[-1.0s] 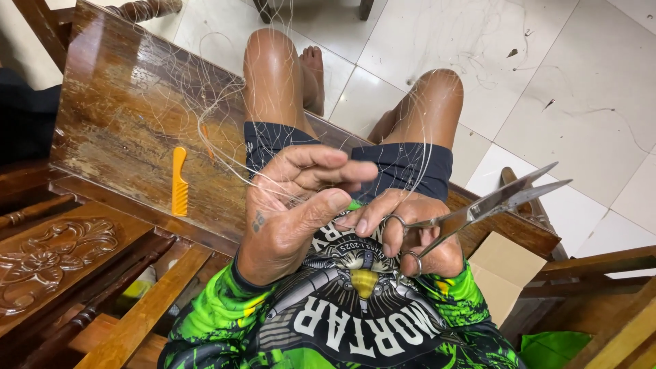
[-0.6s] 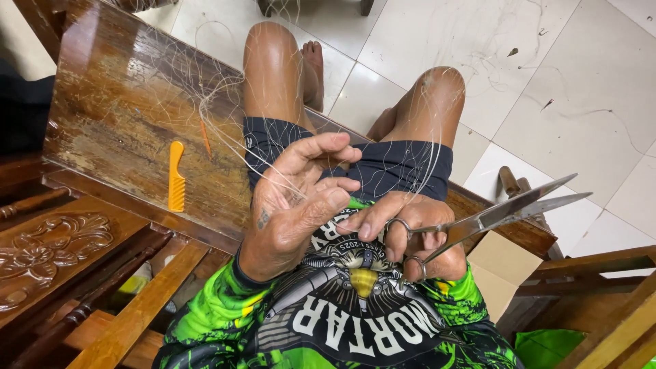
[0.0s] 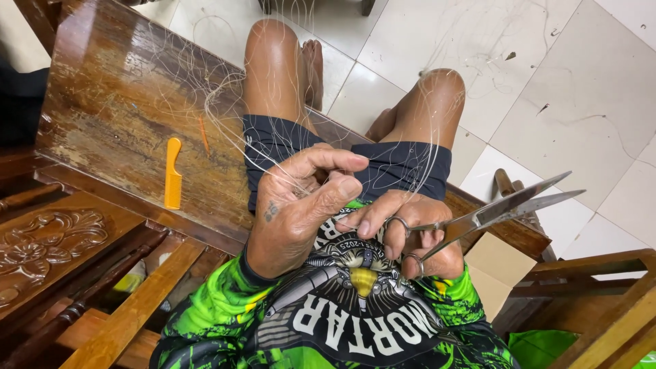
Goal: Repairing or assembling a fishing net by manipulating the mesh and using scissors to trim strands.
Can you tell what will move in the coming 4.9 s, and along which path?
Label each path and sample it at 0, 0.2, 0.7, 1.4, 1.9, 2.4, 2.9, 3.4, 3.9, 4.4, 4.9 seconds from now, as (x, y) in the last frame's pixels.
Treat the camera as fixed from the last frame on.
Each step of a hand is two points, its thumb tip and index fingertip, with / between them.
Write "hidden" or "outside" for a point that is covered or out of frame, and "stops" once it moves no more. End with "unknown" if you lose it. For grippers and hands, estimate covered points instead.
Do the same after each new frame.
metal scissors: (476, 218) (475, 219) (469, 219) (477, 225) (455, 212) (369, 232) (367, 214) (371, 215) (455, 208) (536, 193) (575, 200)
clear nylon fishing net: (305, 154) (307, 153) (315, 150) (322, 150) (317, 150) (311, 151) (306, 150) (298, 153) (294, 153) (290, 149) (288, 156)
left hand: (353, 181)/(363, 164) (354, 181)/(362, 170) (354, 183)/(360, 177) (337, 174)/(334, 169) (339, 191)/(339, 189) (331, 202)/(337, 196) (336, 206)/(343, 203) (346, 204)/(350, 200) (331, 195)/(352, 192) (343, 188)/(347, 190) (362, 199)/(365, 200)
right hand: (415, 254)/(396, 259) (415, 252)/(394, 258) (416, 251)/(391, 258) (427, 240)/(391, 266) (391, 259)/(387, 251) (375, 260)/(363, 236) (368, 241)/(366, 219) (376, 234)/(368, 227) (397, 250)/(387, 234) (469, 261)/(441, 251) (512, 273)/(469, 259)

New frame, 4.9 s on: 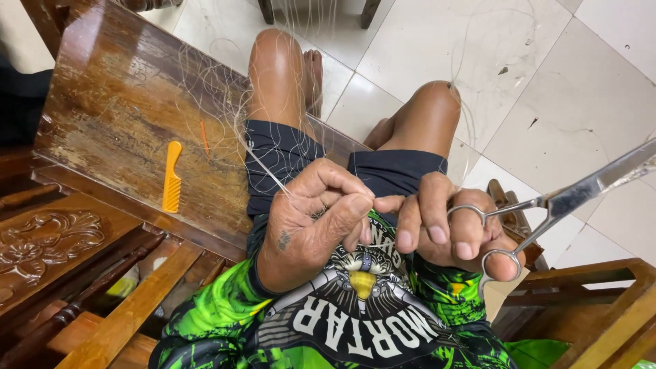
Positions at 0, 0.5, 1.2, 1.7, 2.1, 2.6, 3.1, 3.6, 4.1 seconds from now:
metal scissors: (564, 201) (607, 206) (605, 210) (580, 203) (565, 198) (541, 190) (493, 206) (398, 229) (385, 205)
clear nylon fishing net: (292, 156) (301, 161) (319, 162) (310, 156) (302, 156) (287, 157) (288, 157) (286, 153) (281, 153)
left hand: (363, 198)/(366, 200) (359, 200)/(371, 151) (343, 188)/(344, 132) (336, 179)/(351, 154) (339, 181)/(349, 165) (350, 187)/(355, 180) (349, 188)/(352, 189) (331, 203)/(331, 207) (334, 211)/(334, 216)
right hand: (506, 271)/(466, 257) (520, 260)/(485, 244) (518, 262)/(487, 249) (504, 258)/(471, 247) (492, 254)/(462, 242) (473, 244)/(442, 236) (430, 243)/(420, 234) (404, 248)/(399, 233) (406, 234)/(408, 212)

